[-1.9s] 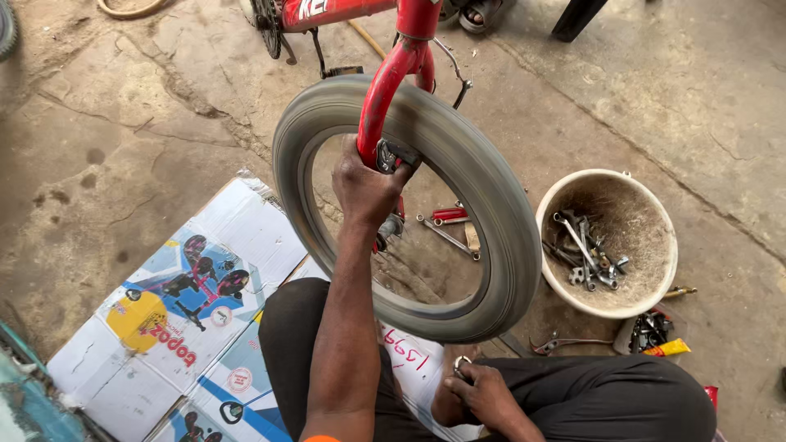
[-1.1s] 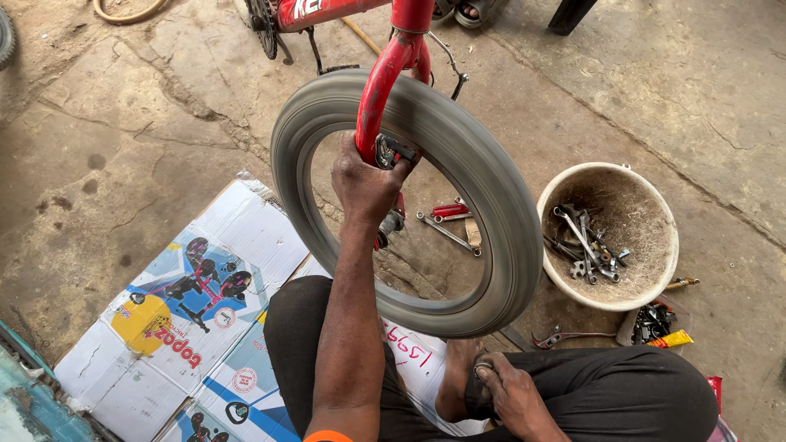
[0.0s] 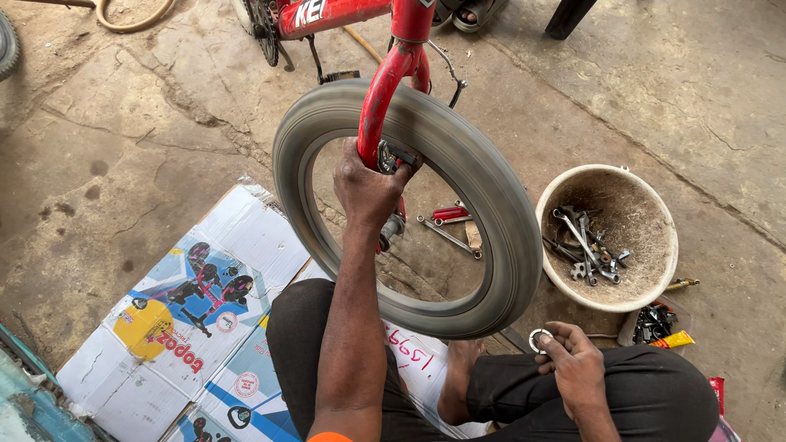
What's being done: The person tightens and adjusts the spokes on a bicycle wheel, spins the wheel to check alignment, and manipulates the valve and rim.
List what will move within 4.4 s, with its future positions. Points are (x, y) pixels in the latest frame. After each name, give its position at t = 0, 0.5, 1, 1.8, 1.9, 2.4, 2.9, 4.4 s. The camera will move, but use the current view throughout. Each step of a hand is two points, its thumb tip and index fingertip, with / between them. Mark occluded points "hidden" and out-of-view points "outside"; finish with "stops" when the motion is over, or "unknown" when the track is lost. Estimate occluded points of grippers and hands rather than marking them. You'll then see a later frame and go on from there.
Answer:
bicycle front wheel with fat knobby tire: (407, 209) (406, 209) (407, 207) (405, 208) (405, 209) (403, 211) (401, 211) (383, 237)
red bicycle frame and fork: (407, 53) (407, 53) (408, 49) (407, 54) (406, 52) (407, 59) (404, 63) (360, 75)
small round metal spoke wrench: (540, 341) (543, 318) (519, 323) (518, 321) (523, 309) (555, 232) (517, 165) (438, 247)
left hand: (417, 159)/(375, 151) (418, 159)/(377, 151) (417, 160)/(375, 148) (418, 161)/(375, 151) (416, 160)/(375, 149) (415, 162)/(375, 152) (412, 162)/(373, 151) (345, 172)/(341, 152)
right hand: (545, 335)/(545, 324) (528, 329)/(537, 308) (490, 340)/(501, 311) (481, 331)/(504, 304) (474, 338)/(498, 305) (545, 248)/(553, 228) (475, 191)/(503, 164) (413, 266)/(419, 243)

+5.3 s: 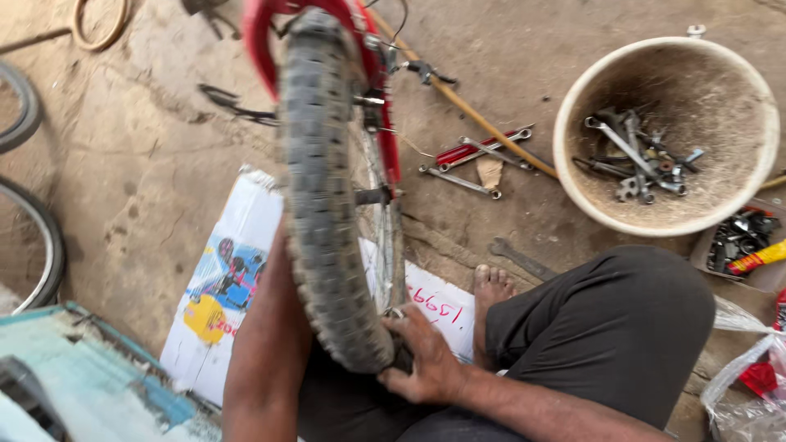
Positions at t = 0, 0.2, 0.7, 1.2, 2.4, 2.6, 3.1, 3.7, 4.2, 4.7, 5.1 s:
bicycle front wheel with fat knobby tire: (338, 196) (342, 199) (342, 211) (329, 218) (323, 219) stops
red bicycle frame and fork: (356, 25) (370, 35) (383, 104) stops
small round metal spoke wrench: (395, 316) (391, 317) (388, 271) (380, 254) (344, 266) (345, 260) (348, 247) (358, 254) (352, 254) stops
left hand: (354, 112)/(357, 104) (334, 136)/(334, 120) (377, 298)/(321, 237) (336, 324)/(292, 251) (334, 334)/(296, 263) (330, 333)/(295, 265) (330, 328)/(296, 260) (330, 329)/(296, 258) (329, 333)/(295, 261) stops
right hand: (386, 377)/(385, 318) (395, 373)/(386, 327) (393, 285)/(382, 254) (392, 260)/(383, 241) (323, 263)/(333, 252) (315, 260)/(330, 260) (333, 264)/(325, 247) (339, 267)/(335, 250) (339, 264)/(329, 251) (341, 256)/(329, 250) (332, 254)/(313, 256)

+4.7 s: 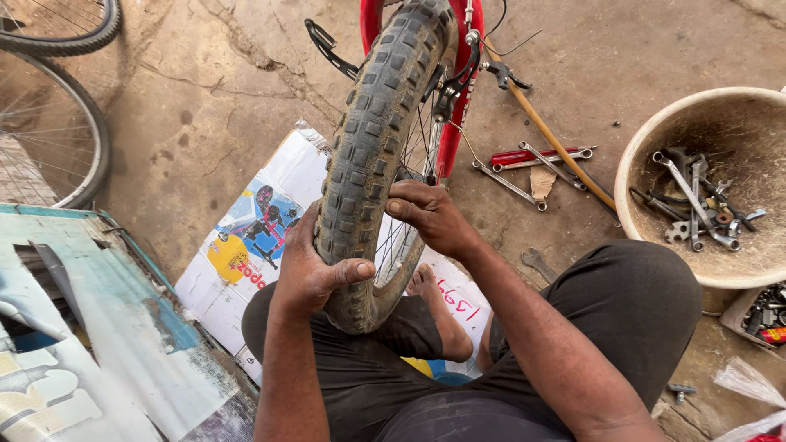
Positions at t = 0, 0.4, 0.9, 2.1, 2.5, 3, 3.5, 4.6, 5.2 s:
small round metal spoke wrench: (403, 204) (403, 203) (403, 202) (400, 205) (396, 217) (398, 208) (402, 202) (418, 168) (417, 167)
left hand: (374, 268)/(348, 200) (372, 271)/(351, 203) (370, 271)/(348, 202) (373, 273)/(349, 204) (381, 270)/(353, 198) (378, 268)/(355, 203) (375, 277)/(350, 200) (376, 274)/(347, 198) (400, 218)/(355, 161)
right hand: (392, 206)/(380, 201) (386, 200)/(365, 203) (383, 218)/(376, 199) (380, 221)/(379, 200) (383, 216)/(367, 206) (379, 222)/(370, 210) (390, 230)/(387, 215) (403, 177)/(424, 172) (404, 170)/(416, 166)

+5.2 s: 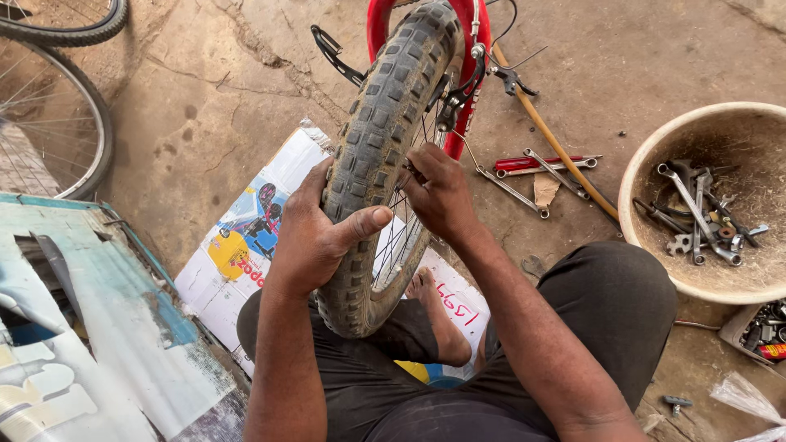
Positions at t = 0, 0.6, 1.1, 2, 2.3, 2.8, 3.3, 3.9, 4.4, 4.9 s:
red bicycle frame and fork: (473, 27) (473, 27) (473, 27) (473, 27) (473, 27) (473, 27) (473, 27) (473, 27) (473, 27) outside
small round metal spoke wrench: (413, 168) (407, 164) (406, 171) (411, 173) (412, 174) (409, 189) (407, 189) (406, 189) hidden hidden
left hand: (391, 216)/(351, 161) (385, 213)/(354, 166) (385, 213)/(353, 166) (381, 215)/(353, 174) (389, 216)/(354, 173) (382, 216)/(344, 169) (384, 209)/(337, 168) (375, 218)/(339, 180) (377, 222)/(341, 178) (337, 218)/(356, 197)
right hand: (400, 171)/(412, 168) (403, 172)/(397, 157) (393, 172)/(397, 163) (399, 166)/(390, 150) (415, 159)/(413, 164) (405, 175)/(402, 158) (393, 160)/(391, 139) (401, 153)/(399, 163) (402, 169)/(408, 168) (401, 160)/(403, 168)

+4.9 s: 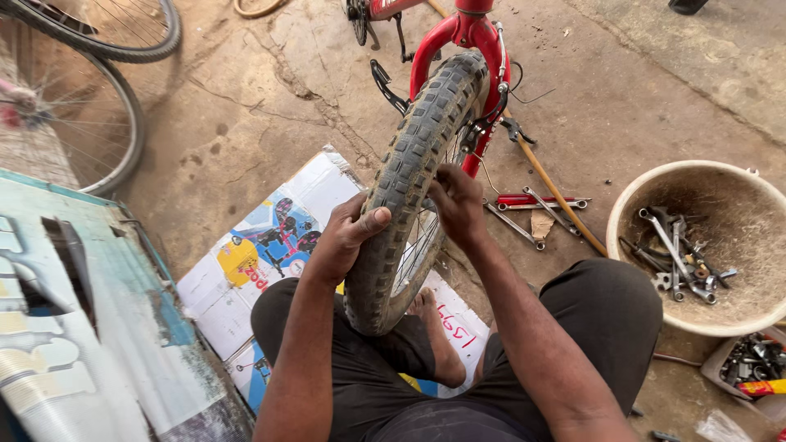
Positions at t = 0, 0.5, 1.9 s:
bicycle front wheel with fat knobby tire: (415, 193) (460, 204) (476, 196)
red bicycle frame and fork: (468, 28) (454, 27) outside
left hand: (385, 212)/(395, 200) (461, 232)/(456, 215) (411, 124)/(435, 149)
right hand: (432, 178)/(433, 185) (503, 153)/(487, 151) (592, 353)/(604, 349)

